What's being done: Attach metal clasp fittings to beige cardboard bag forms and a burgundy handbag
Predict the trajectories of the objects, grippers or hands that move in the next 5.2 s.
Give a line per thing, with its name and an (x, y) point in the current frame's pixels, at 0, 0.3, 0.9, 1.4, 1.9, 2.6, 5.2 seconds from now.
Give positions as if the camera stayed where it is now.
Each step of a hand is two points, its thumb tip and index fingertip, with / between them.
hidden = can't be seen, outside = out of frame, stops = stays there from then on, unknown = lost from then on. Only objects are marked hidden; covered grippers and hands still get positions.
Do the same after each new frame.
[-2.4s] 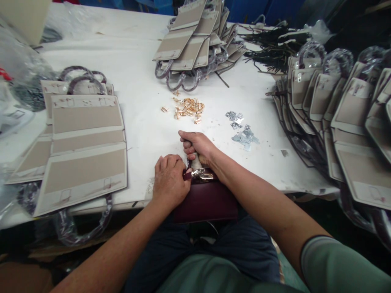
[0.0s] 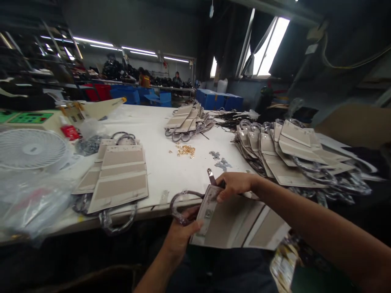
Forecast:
burgundy handbag panel with beige backing: (239, 223) (226, 211) (232, 204) (230, 200) (230, 202) (229, 206) (203, 201)
hand tool with wrapped handle: hidden hidden (214, 181) (208, 185) (205, 186) (201, 183) hidden
left hand: (204, 221)/(203, 207) (202, 213)/(201, 211) (203, 201)/(201, 202) (203, 200)/(201, 203) (202, 201)/(200, 204) (202, 203)/(201, 204) (200, 207)/(200, 193)
right hand: (217, 202)/(216, 197) (207, 197)/(204, 192) (215, 164)/(216, 176) (204, 177)/(208, 189) (197, 178)/(203, 189) (194, 173)/(201, 187) (202, 194)/(198, 197)

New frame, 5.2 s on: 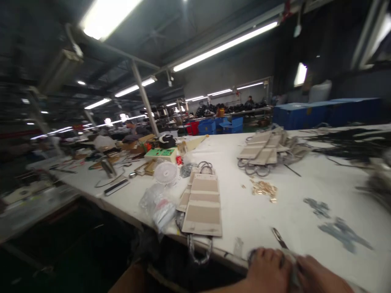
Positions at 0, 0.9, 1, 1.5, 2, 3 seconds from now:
burgundy handbag panel with beige backing: (294, 275) outside outside outside outside outside
small silver backing plate: hidden (327, 216) (327, 217) (335, 214) (287, 244) (286, 242)
left hand: (289, 282)/(288, 257) (283, 263)/(284, 242) (283, 264)/(284, 242) (287, 270)/(284, 243) (290, 274)/(283, 244) (283, 241)/(283, 241)
right hand: (291, 261)/(284, 262) (337, 223)/(331, 219) (338, 223)/(331, 219) (340, 219)/(335, 217) (296, 251)/(287, 248) (295, 249)/(291, 247)

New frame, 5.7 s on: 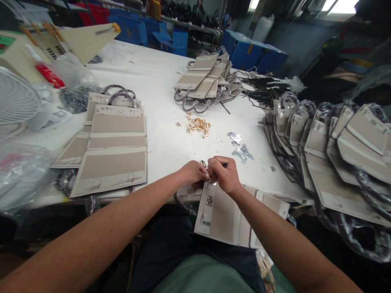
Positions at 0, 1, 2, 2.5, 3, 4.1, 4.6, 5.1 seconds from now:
burgundy handbag panel with beige backing: (241, 218) (238, 207) outside (382, 149) stops
hand tool with wrapped handle: (216, 170) (229, 175) hidden hidden hidden hidden hidden hidden
left hand: (209, 180)/(205, 180) (220, 174)/(207, 175) unknown
right hand: (209, 159)/(214, 176) (223, 172)/(222, 173) outside (256, 174)/(257, 174) (253, 173)/(253, 176) (250, 177)/(249, 181) (249, 177)/(248, 180) (245, 175)/(246, 180)

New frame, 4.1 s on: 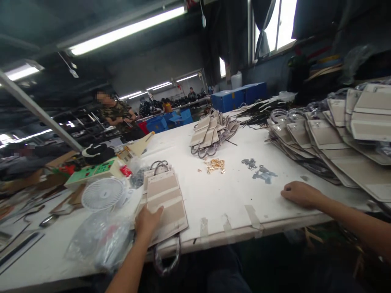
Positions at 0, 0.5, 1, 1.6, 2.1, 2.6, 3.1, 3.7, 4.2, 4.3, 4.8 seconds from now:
beige bag form with handles: hidden hidden hidden (197, 241) (222, 285) (207, 260) (217, 254) (221, 268) (223, 257) stops
hand tool with wrapped handle: hidden hidden hidden (298, 245) hidden hidden hidden outside (262, 224) (256, 212) hidden
right hand: (283, 192)/(286, 197) (280, 192)/(283, 196) (276, 192)/(281, 197) (269, 214)/(246, 200) outside (261, 250)/(260, 267) (260, 228)/(265, 243) (265, 245)/(268, 266) (263, 220)/(259, 216) (253, 213)/(248, 208) (251, 214)/(246, 207)

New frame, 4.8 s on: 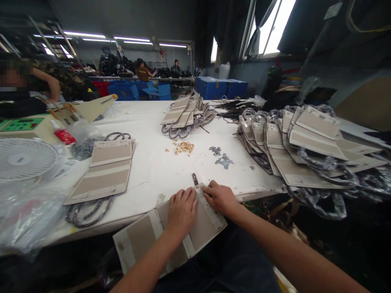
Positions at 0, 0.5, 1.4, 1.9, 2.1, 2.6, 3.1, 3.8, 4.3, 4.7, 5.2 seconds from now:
beige bag form with handles: (171, 234) (171, 233) (169, 228) (168, 224) (168, 225) (167, 227) (168, 233) stops
small silver backing plate: hidden hidden hidden (225, 161) (224, 162) (228, 159) (207, 178) (198, 190) (197, 190) (198, 189) hidden
right hand: (204, 195)/(202, 190) (205, 194)/(202, 190) (204, 193)/(202, 190) (227, 163)/(226, 162) (227, 163)/(225, 162) (230, 160)/(228, 159) (211, 176)/(209, 176) (201, 190)/(199, 190) (201, 190)/(199, 190) (201, 190)/(200, 189) (201, 176)/(203, 179)

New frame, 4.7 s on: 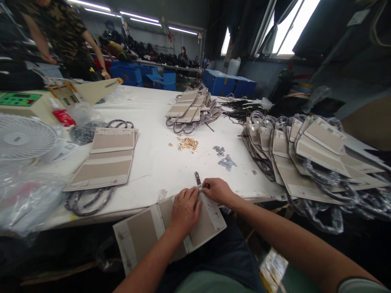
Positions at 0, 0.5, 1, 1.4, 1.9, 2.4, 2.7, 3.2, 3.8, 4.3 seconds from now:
beige bag form with handles: (169, 230) (171, 229) (173, 228) (172, 229) (176, 236) (177, 234) (178, 235) (179, 233) (177, 237) (172, 228)
hand tool with wrapped handle: hidden (216, 175) (212, 180) (200, 185) (204, 180) (198, 180) (204, 178) (203, 180) (207, 184) hidden
left hand: (198, 201)/(200, 189) (200, 192)/(202, 190) (199, 191)/(203, 190) (196, 191)/(195, 183) (199, 188)/(192, 194) (198, 187)/(194, 190) (199, 188)/(193, 193) (199, 187)/(193, 193) (201, 188)/(196, 185) (203, 240)/(211, 212)
right hand: (204, 189)/(203, 189) (207, 177)/(208, 180) (220, 156)/(221, 167) (199, 168)/(204, 181) (198, 164)/(204, 179) (189, 171)/(198, 182) (201, 161)/(206, 177) (202, 161)/(207, 175) (204, 192)/(207, 187) (204, 192)/(207, 189)

